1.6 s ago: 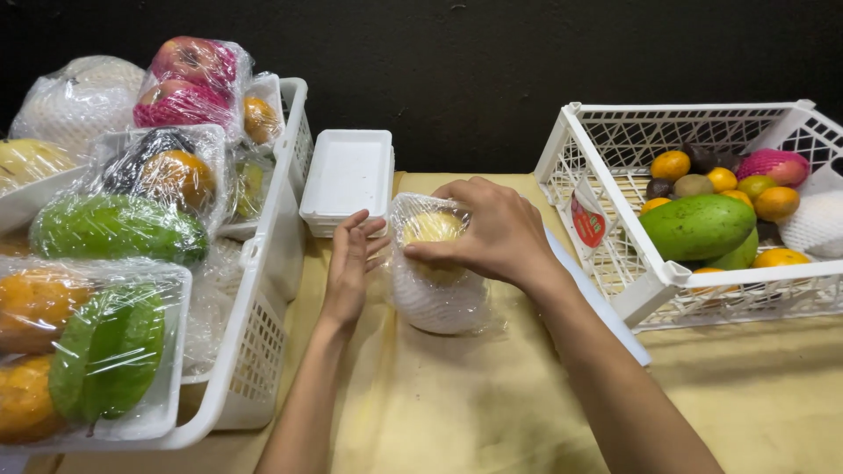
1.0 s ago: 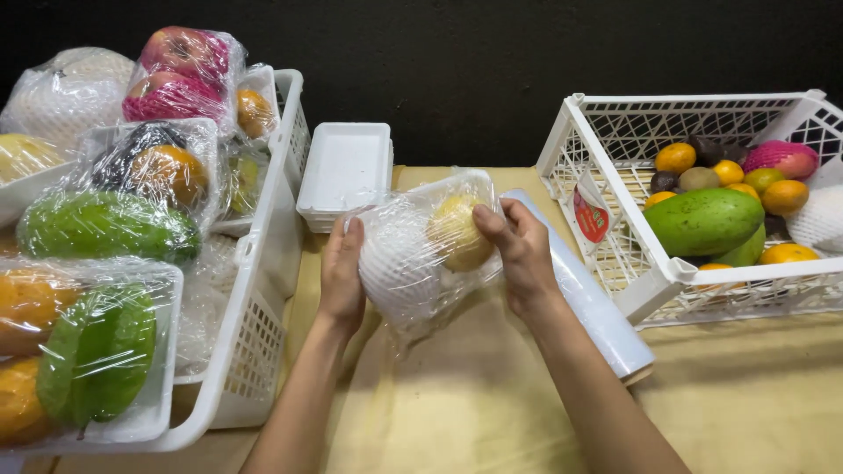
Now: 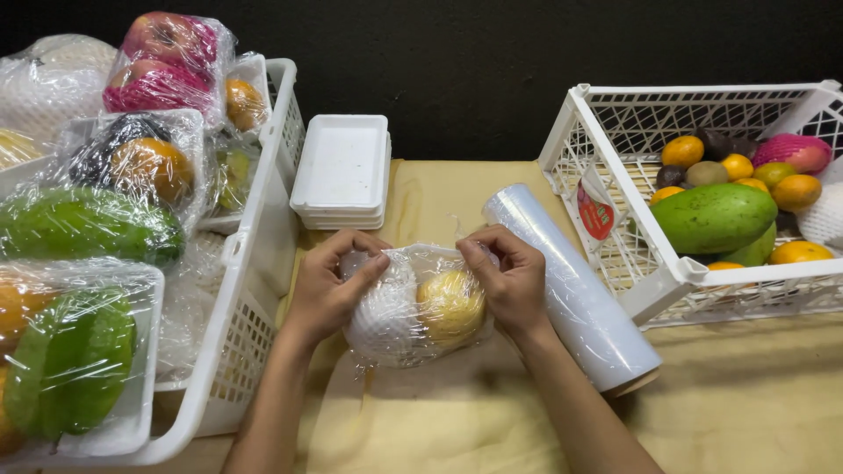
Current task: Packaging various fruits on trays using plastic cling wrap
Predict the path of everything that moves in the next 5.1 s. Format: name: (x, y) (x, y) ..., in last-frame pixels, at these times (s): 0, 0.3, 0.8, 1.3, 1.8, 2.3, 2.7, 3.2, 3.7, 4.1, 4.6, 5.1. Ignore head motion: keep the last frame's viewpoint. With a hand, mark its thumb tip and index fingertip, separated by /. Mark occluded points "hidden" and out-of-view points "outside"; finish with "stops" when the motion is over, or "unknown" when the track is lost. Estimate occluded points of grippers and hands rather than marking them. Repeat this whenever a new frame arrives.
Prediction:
cling-wrapped tray with yellow pear and foam-netted fruit: (416, 304) (415, 307) (419, 312) (416, 313) (417, 321) (414, 325) (415, 326) (418, 327) (423, 325) (418, 319) (416, 319) (408, 318)
left hand: (388, 259)/(380, 259) (375, 249)/(371, 259) (374, 249)/(369, 261) (389, 274)/(381, 248) (385, 259)/(382, 269) (374, 276)/(390, 266) (353, 269)/(392, 266) (353, 246)/(376, 234) (425, 292)/(429, 275) (369, 255)/(394, 260) (358, 251)/(390, 262) (344, 247)/(380, 238)
right hand: (461, 240)/(459, 244) (484, 235)/(478, 242) (444, 281)/(450, 248) (462, 259)/(462, 271) (458, 257)/(459, 253) (460, 269)/(453, 269) (468, 275)/(436, 277) (467, 275)/(443, 267) (471, 272)/(448, 250) (464, 253)/(444, 242) (456, 251)/(436, 262) (375, 361)/(386, 257)

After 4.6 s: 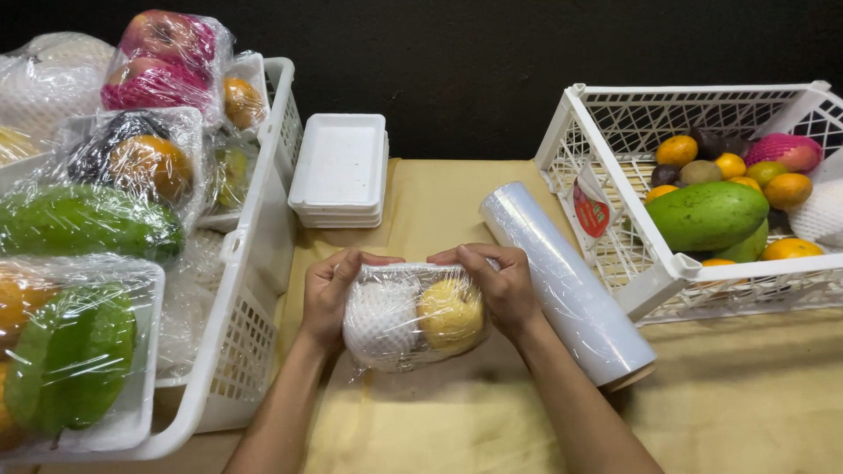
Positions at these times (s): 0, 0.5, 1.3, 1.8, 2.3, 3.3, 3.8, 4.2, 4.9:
cling-wrapped tray with yellow pear and foam-netted fruit: (415, 315) (407, 314) (414, 226) (405, 249) (403, 265) (406, 274) stops
left hand: (357, 248)/(388, 259) (343, 244)/(379, 235) (386, 279)/(352, 216) (361, 254)/(356, 211) (362, 260)/(359, 225) (387, 229)/(382, 234) (386, 229)/(387, 223) (385, 236)/(407, 223) (366, 205)/(382, 200)
right hand: (454, 247)/(434, 258) (375, 356)/(385, 254) (470, 208)/(449, 193) (450, 233)/(458, 173) (441, 224)/(435, 218) (452, 204)/(447, 204) (453, 214)/(445, 196) (458, 228)/(434, 229) (434, 227)/(434, 217)

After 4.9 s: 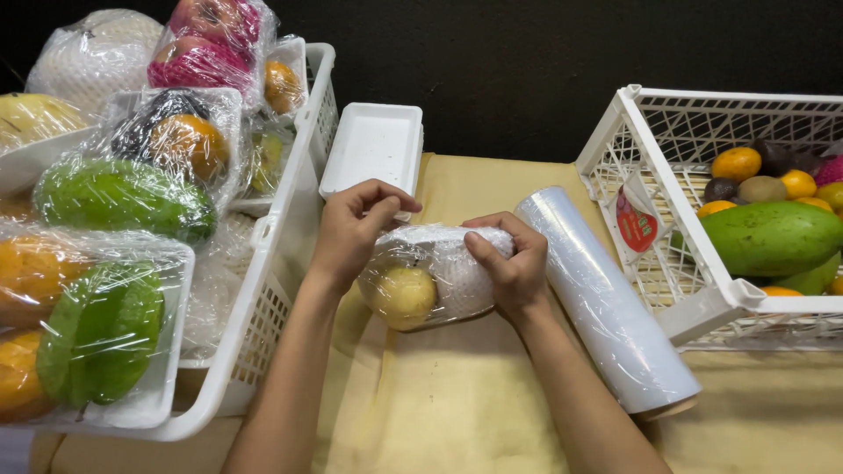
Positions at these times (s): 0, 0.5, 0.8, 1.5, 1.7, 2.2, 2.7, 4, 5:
cling-wrapped tray with yellow pear and foam-netted fruit: (436, 275) (440, 248) (439, 245) (451, 235) (442, 232) (436, 238) (428, 244) (48, 77) (89, 74)
left hand: (400, 202)/(416, 198) (386, 281)/(399, 201) (385, 233)/(400, 216) (371, 213)/(419, 225) (361, 214)/(417, 215) (389, 220)/(411, 215) (389, 215)/(404, 209) outside (48, 235)/(32, 214)
right hand: (468, 231)/(468, 219) (504, 202)/(498, 223) (511, 190)/(477, 202) (521, 189)/(478, 194) (518, 189)/(472, 192) (515, 200)/(482, 215) (534, 219)/(487, 206) (515, 213)/(466, 200) (497, 218)/(462, 208)

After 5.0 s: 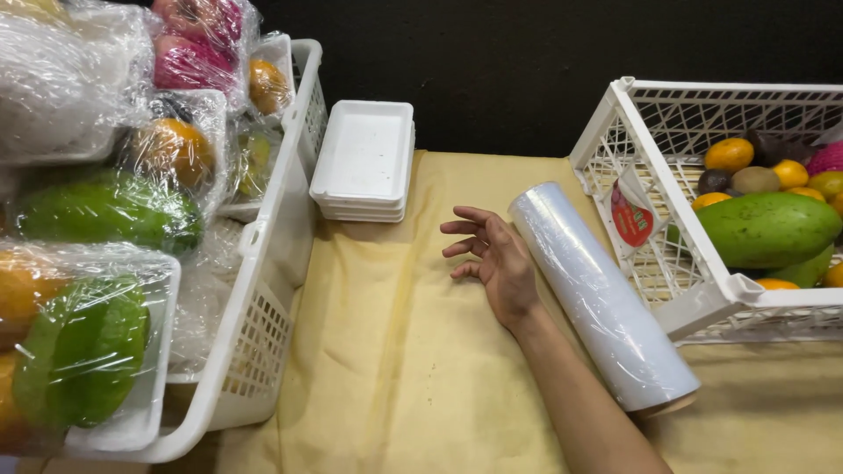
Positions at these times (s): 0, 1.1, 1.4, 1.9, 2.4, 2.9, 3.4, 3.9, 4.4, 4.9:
cling-wrapped tray with yellow pear and foam-netted fruit: (66, 82) (57, 100) stops
white foam tray: (364, 150) (362, 147) (372, 156) (402, 204) (413, 284) (413, 288) (416, 289) (417, 301) (431, 313) (445, 316)
left hand: (29, 250)/(12, 229) (354, 191)/(369, 181) (383, 191)/(397, 187) (457, 259)/(462, 236) (310, 278)/(319, 252) (365, 294)/(331, 264) (375, 305)/(338, 266) (371, 311)/(350, 271) (371, 316)/(362, 284) (400, 352)/(365, 274)
right hand: (494, 221)/(457, 211) (468, 222)/(453, 211) (459, 230)/(441, 205) (499, 217)/(485, 206) (484, 230)/(473, 232) (488, 247)/(483, 237) (494, 280)/(505, 249) (499, 291)/(502, 259) (498, 300)/(509, 282) (514, 329)/(512, 303)

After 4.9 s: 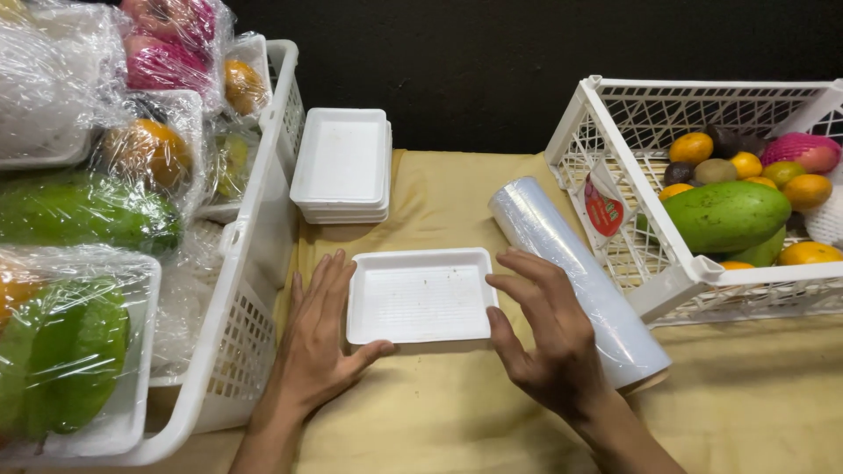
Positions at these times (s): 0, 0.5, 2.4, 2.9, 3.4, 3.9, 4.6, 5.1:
white foam tray: (421, 296) (421, 296) (421, 296) (421, 296) (421, 296) (436, 285) (444, 290) (444, 290)
green mango: (726, 216) (726, 216) (817, 175) (477, 245) (409, 267) (401, 275) (401, 286) (406, 287)
left hand: (388, 340)/(351, 264) (395, 350)/(359, 268) (397, 342)/(373, 297) (387, 316)/(364, 278) (390, 290)/(357, 219) (397, 347)/(359, 222) (413, 357)/(379, 229) (419, 336)/(405, 247)
right hand: (498, 307)/(496, 282) (823, 156)/(826, 127) outside/(830, 125) (485, 294)/(503, 216) (388, 318)/(439, 244) (381, 320)/(429, 253) (562, 290)/(586, 240) (823, 156)/(828, 135)

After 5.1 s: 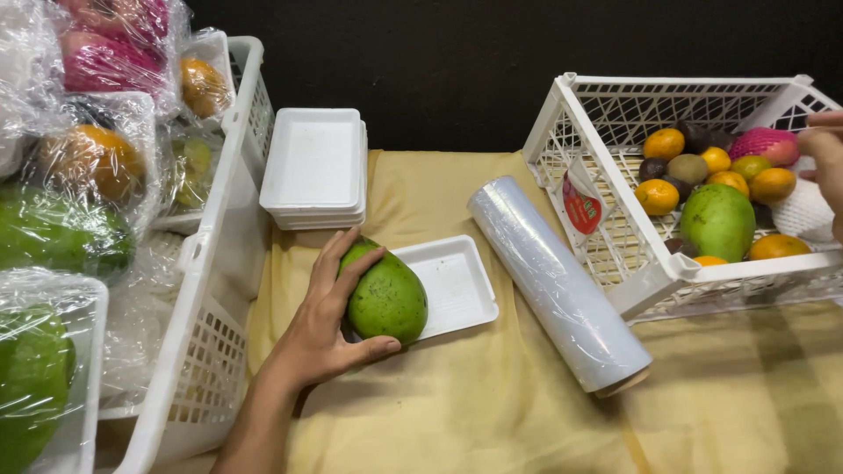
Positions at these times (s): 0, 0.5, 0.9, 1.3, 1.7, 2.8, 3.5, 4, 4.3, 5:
green mango: (385, 294) (391, 290) (375, 269) (375, 269) (382, 297) (383, 301) (384, 301) (375, 301) (357, 292) (357, 292)
small orange: (656, 198) (659, 196) (664, 151) (557, 160) (432, 259) (425, 263) stops
brown kiwi: (686, 169) (686, 169) (686, 169) (686, 169) (686, 169) (686, 176) (677, 172) (705, 112) (693, 106) (452, 279)
left hand: (399, 344)/(382, 252) (406, 341)/(381, 244) (529, 280)/(525, 197) (482, 209)/(478, 157) (418, 267)/(422, 236) (413, 266)/(412, 263) (411, 263)/(414, 258) (410, 261)/(414, 247) (413, 253)/(421, 223) (441, 305)/(446, 261)
right hand: (789, 148)/(793, 128) (645, 212)/(649, 175) (660, 181)/(655, 137) (550, 201)/(540, 141) (446, 283)/(429, 240) (681, 167)/(700, 154) (660, 186)/(666, 156) (701, 115)/(712, 85) (693, 133)/(735, 63) (447, 297)/(453, 236)

